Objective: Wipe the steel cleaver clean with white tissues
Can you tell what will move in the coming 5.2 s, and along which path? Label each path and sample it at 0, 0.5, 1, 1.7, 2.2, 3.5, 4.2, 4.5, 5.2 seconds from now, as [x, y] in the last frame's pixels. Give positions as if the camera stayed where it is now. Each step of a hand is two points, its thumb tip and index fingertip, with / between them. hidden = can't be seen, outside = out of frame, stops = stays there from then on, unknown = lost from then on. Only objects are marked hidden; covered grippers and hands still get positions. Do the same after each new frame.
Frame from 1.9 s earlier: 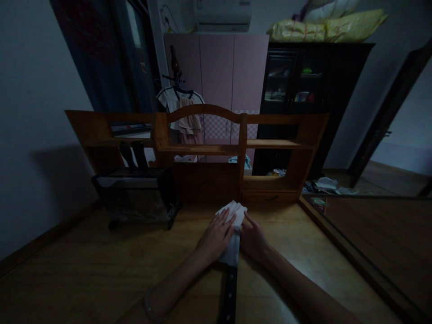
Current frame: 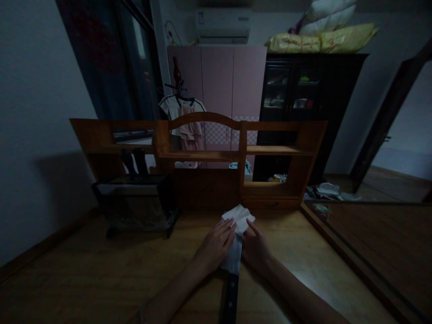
white tissue: [238, 219] [235, 225] [234, 225] [232, 224] [238, 229] [237, 228] [227, 220] [237, 231] [227, 223]
left hand: [235, 235]/[240, 225] [236, 235]/[241, 229] [239, 244]/[242, 224] [234, 237]/[240, 223] [238, 239]/[245, 226] [234, 241]/[244, 228] [225, 229]/[231, 214] [234, 240]/[246, 231] [224, 230]/[233, 219]

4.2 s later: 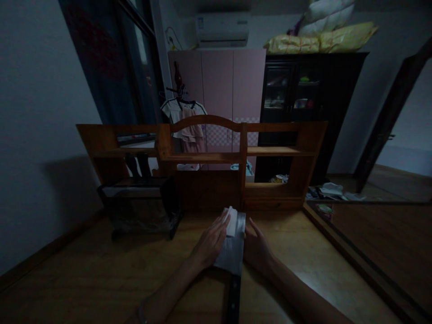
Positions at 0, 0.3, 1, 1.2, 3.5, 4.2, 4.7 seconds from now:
white tissue: [229, 221] [239, 232] [229, 224] [223, 220] [230, 227] stops
left hand: [227, 230]/[233, 216] [236, 241]/[248, 232] [226, 231]/[235, 221] [221, 226]/[228, 214] unknown

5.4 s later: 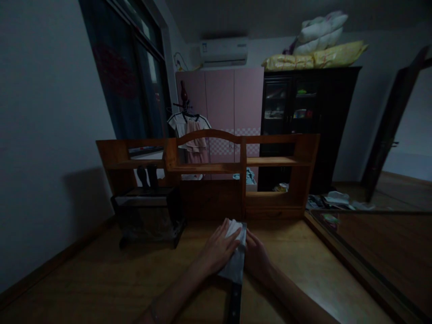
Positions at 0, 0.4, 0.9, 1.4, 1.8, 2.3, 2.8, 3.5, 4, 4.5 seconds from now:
steel cleaver with black handle: [235, 272] [233, 271] [225, 283] [228, 281] [231, 269] [235, 265] stops
white tissue: [234, 231] [233, 236] [232, 234] [237, 240] [229, 234] [235, 239] [242, 248] [242, 247] [237, 240] [237, 243]
left hand: [238, 243]/[241, 229] [234, 242]/[239, 233] [236, 243]/[237, 229] [241, 249]/[246, 234] [230, 238]/[233, 227] [237, 248]/[241, 235] [243, 256]/[249, 242] [243, 257]/[249, 242] [239, 250]/[244, 234] [238, 249]/[244, 238]
right hand: [246, 231]/[238, 231] [245, 232]/[239, 232] [238, 237]/[231, 244] [242, 233]/[231, 233] [246, 230]/[239, 230] [251, 228]/[241, 228] stops

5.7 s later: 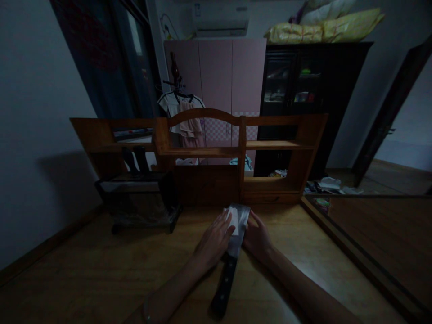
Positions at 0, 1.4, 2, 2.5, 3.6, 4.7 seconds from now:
steel cleaver with black handle: [234, 248] [239, 240] stops
white tissue: [232, 221] [239, 231] [242, 233] [243, 234] [238, 233] [242, 240]
left hand: [234, 229]/[236, 215] [239, 239]/[246, 226] [243, 247]/[250, 230] [242, 245]/[250, 228] [237, 237]/[246, 228] [242, 246]/[253, 234]
right hand: [249, 214]/[241, 214] [257, 211]/[252, 212] stops

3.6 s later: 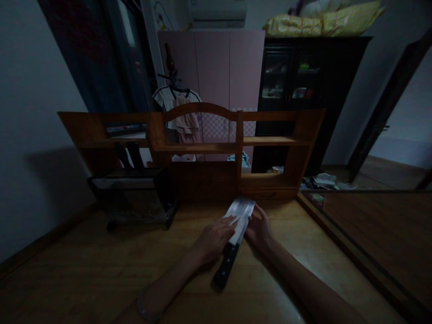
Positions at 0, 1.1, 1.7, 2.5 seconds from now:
left hand: [234, 232]/[242, 223] [238, 241]/[249, 229] [234, 236]/[245, 224] [230, 229]/[237, 225]

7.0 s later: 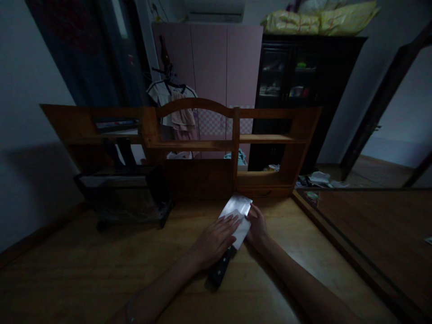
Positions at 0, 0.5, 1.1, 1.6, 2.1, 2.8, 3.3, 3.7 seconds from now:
white tissue: [237, 230] [232, 225] [235, 237] [233, 233] [235, 236] [230, 228] [227, 225] [234, 227]
left hand: [236, 239]/[244, 224] [231, 232]/[237, 219] [232, 235]/[244, 232] [229, 234]/[240, 228] [233, 237]/[243, 234] [226, 231]/[239, 226] [224, 224]/[233, 220] [229, 234]/[241, 226]

